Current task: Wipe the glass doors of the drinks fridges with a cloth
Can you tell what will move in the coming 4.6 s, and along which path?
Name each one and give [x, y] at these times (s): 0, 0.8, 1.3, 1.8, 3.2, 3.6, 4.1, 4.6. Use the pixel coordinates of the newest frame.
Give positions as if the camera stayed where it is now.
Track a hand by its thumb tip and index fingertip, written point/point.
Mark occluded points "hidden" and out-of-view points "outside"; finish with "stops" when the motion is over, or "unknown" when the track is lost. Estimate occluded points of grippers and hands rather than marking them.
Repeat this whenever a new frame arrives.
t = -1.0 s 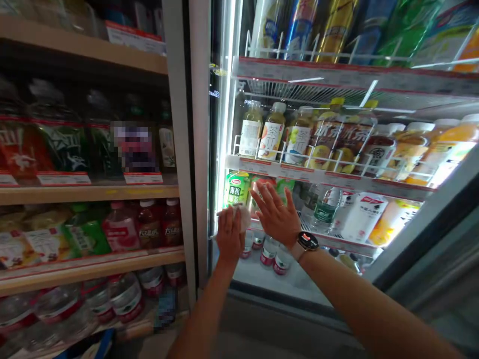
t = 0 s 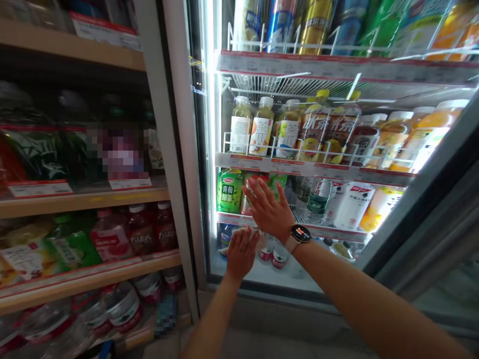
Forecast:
white cloth: [252, 239] [251, 224] [255, 236] [258, 240] [257, 230] [245, 222] [225, 222] [223, 223]
left hand: [251, 246]/[254, 232] [254, 234]/[251, 219] [255, 244]/[254, 229] [258, 247]/[260, 233] [255, 236]/[258, 219] [249, 235]/[246, 220] [236, 233]/[223, 218] [235, 231]/[222, 217]
right hand: [251, 208]/[244, 189] [272, 233]/[272, 218] stops

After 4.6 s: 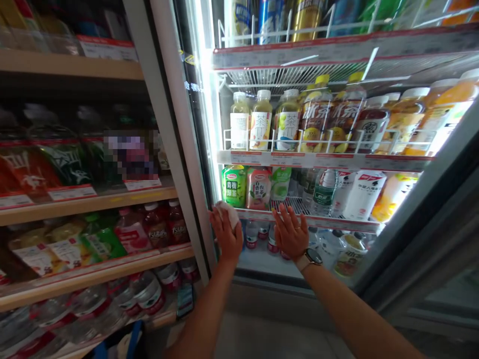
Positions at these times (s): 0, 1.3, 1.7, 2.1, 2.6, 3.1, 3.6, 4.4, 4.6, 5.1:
white cloth: [228, 216] [262, 225] [223, 207] [249, 213] [262, 219] [267, 216] [235, 216] [264, 238] [235, 217] [253, 222]
left hand: [240, 224]/[226, 211] [265, 233]/[263, 219] [237, 214]/[219, 201] [250, 223]/[247, 209] [258, 228]/[260, 214] [266, 225]/[265, 210] [242, 224]/[231, 212] [256, 243]/[268, 233] [239, 226]/[236, 213] [251, 230]/[251, 217]

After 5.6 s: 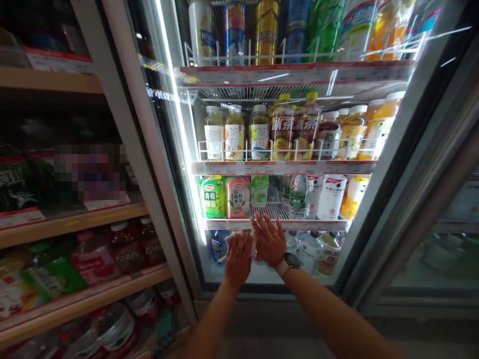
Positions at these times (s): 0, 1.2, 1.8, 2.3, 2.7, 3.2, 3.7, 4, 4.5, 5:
white cloth: [242, 245] [232, 231] [229, 232] [204, 225] [230, 228] [245, 246] [200, 228] [229, 243] [214, 261] [207, 245]
left hand: [244, 249]/[245, 237] [235, 240]/[230, 227] [234, 241]/[228, 228] [216, 232]/[200, 220] [227, 238]/[227, 224] [249, 252]/[251, 239] [212, 234]/[194, 224] [231, 250]/[224, 238] [221, 267]/[213, 259] [211, 254]/[203, 242]

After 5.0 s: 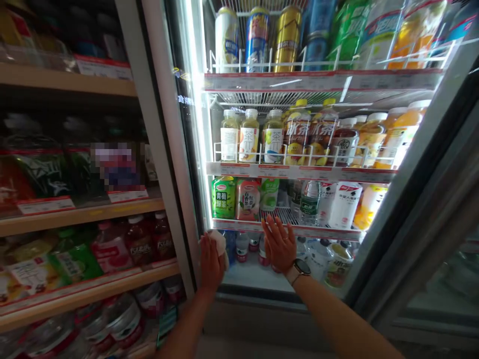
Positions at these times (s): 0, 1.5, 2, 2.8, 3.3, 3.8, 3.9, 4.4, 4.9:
white cloth: [217, 243] [251, 229] [245, 227] [257, 203] [262, 209] [274, 182] [241, 161] [308, 196] [327, 182]
left hand: [220, 252]/[214, 240] [254, 237]/[250, 224] [246, 237]/[247, 223] [253, 216]/[256, 199] [259, 221]/[258, 205] [266, 190]/[268, 167] [254, 176]/[249, 151] [298, 207]/[320, 192] [317, 195]/[336, 177]
right hand: [267, 238]/[263, 223] [268, 236]/[260, 222] [293, 225]/[286, 207] [292, 217]/[290, 199] [291, 216]/[290, 198] [310, 218]/[304, 197] [335, 207]/[336, 183] [348, 180]/[378, 152] [346, 184]/[373, 157]

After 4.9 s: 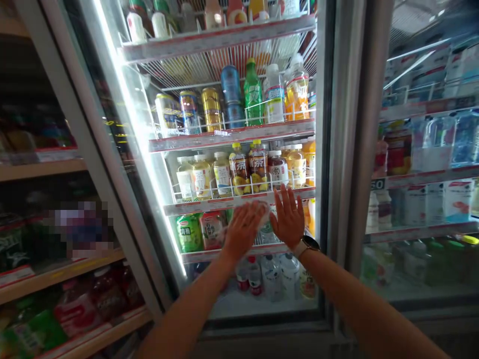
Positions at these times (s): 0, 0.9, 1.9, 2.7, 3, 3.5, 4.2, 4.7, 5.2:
white cloth: [256, 212] [257, 232] [251, 190] [257, 225] [243, 181] [258, 225] [263, 221] [258, 187] [230, 243]
left hand: [252, 224]/[260, 209] [250, 238]/[267, 228] [246, 205]/[257, 189] [249, 231]/[264, 222] [235, 198]/[246, 181] [250, 234]/[265, 221] [252, 239]/[253, 214] [208, 217]/[204, 199] [208, 219]/[204, 200]
right hand: [271, 212]/[276, 192] [271, 211]/[276, 192] [271, 212]/[276, 192] [272, 211]/[276, 192] [271, 212]/[276, 193] [272, 212]/[275, 193] [259, 242]/[264, 218] [261, 198]/[250, 183] [238, 249]/[219, 252]

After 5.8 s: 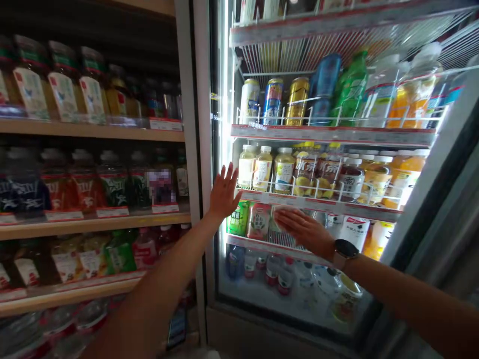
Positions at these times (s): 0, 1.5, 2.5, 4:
white cloth: [284, 216] [248, 185] [288, 223] [340, 221]
left hand: [246, 193]/[240, 171] [243, 199]/[236, 174] [239, 196]/[235, 174] [310, 206]/[314, 184]
right hand: [291, 225]/[275, 219] [256, 197]/[236, 187] [298, 230]/[279, 229] [338, 234]/[329, 220]

